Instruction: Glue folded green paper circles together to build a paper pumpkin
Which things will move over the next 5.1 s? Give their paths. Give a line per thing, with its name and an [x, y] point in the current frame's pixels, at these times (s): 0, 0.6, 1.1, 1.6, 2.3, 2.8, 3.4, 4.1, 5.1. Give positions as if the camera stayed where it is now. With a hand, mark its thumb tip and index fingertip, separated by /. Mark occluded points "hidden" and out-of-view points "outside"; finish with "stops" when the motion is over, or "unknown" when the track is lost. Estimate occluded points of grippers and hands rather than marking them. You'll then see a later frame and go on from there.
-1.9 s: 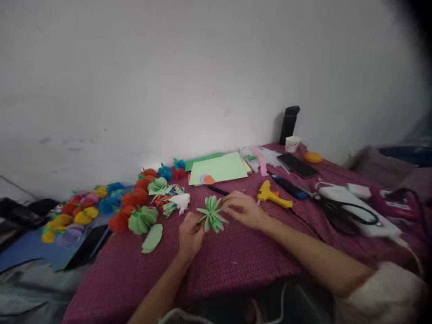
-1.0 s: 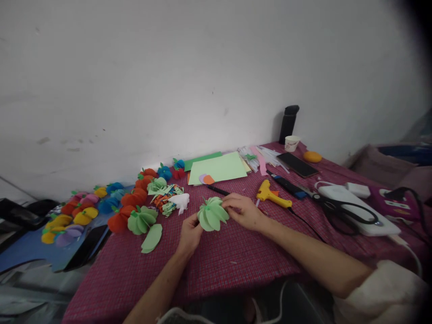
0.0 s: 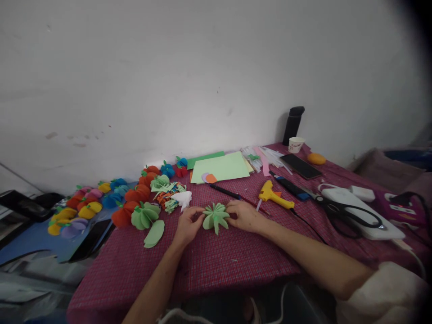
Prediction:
light green paper pumpkin: [216, 218] [217, 216] [217, 216] [216, 216] [211, 220] [211, 220] [211, 220] [205, 225] [203, 228]
left hand: [204, 214]/[206, 211] [216, 230]/[211, 228] [213, 235]/[210, 230] [208, 229]/[208, 231] [198, 221]/[200, 222] [197, 220]/[200, 220] [199, 221]/[203, 221] [194, 223]/[199, 222] [191, 230]/[194, 231]
right hand: [226, 219]/[228, 221] [230, 225]/[231, 224] [230, 221]/[232, 224] [229, 224]/[232, 225] [229, 213]/[224, 214] [226, 217]/[221, 217] [224, 218]/[222, 221] [219, 229]/[222, 233] [218, 239]/[217, 241]

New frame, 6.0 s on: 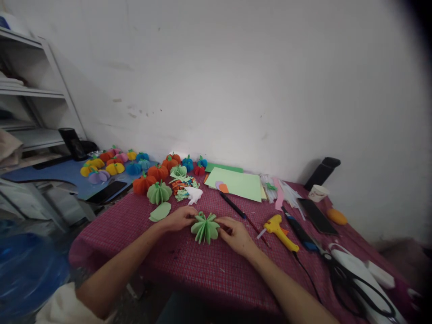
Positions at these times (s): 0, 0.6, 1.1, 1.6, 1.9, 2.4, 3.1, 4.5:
light green paper pumpkin: [205, 228] [207, 228] [208, 228] [209, 228] [210, 229] [171, 221] [135, 202] [134, 204]
left hand: [198, 221]/[198, 227] [190, 219]/[198, 216] [195, 229]/[195, 226] [201, 233]/[205, 229] [201, 228]/[203, 231] [159, 219]/[159, 222] [126, 200]/[124, 196] [131, 191]/[131, 188]
right hand: [220, 229]/[212, 224] [221, 233]/[216, 233] [221, 233]/[219, 237] [221, 233]/[219, 237] [221, 234]/[218, 237] [218, 239]/[213, 239] stops

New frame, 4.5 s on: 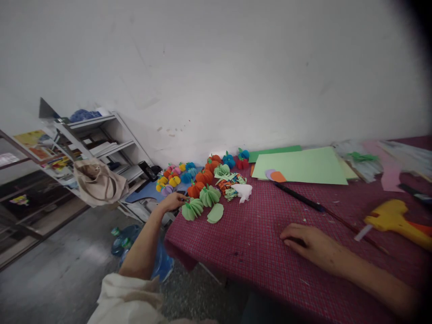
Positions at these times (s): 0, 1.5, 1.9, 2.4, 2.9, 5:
left hand: [187, 199]/[187, 196] [189, 206]/[185, 207] [185, 205]/[184, 202] [189, 208]/[186, 209] [184, 205]/[182, 203] [185, 207]/[183, 204]

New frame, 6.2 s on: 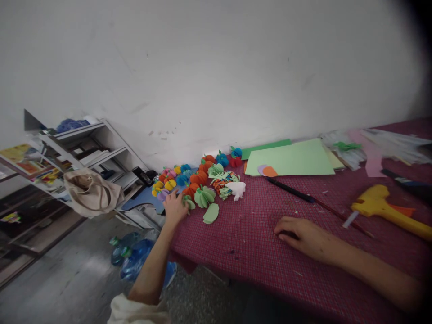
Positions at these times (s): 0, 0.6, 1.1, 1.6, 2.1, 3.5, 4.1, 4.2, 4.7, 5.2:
left hand: [186, 202]/[185, 194] [185, 197]/[190, 196] [184, 196]/[188, 193] [177, 205]/[176, 202] [183, 218]/[184, 214] [186, 222]/[189, 221] [185, 215]/[185, 213] [187, 216]/[184, 213] [188, 213]/[187, 215] unknown

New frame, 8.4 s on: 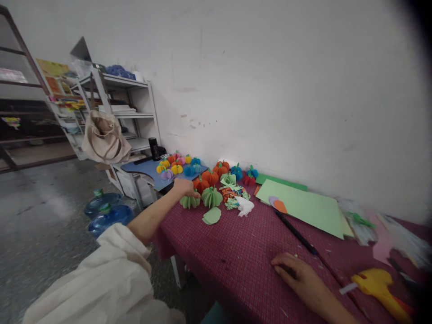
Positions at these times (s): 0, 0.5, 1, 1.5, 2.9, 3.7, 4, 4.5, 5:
left hand: [194, 192]/[190, 189] [193, 191]/[192, 187] [191, 184]/[188, 180] [186, 181]/[186, 176] unknown

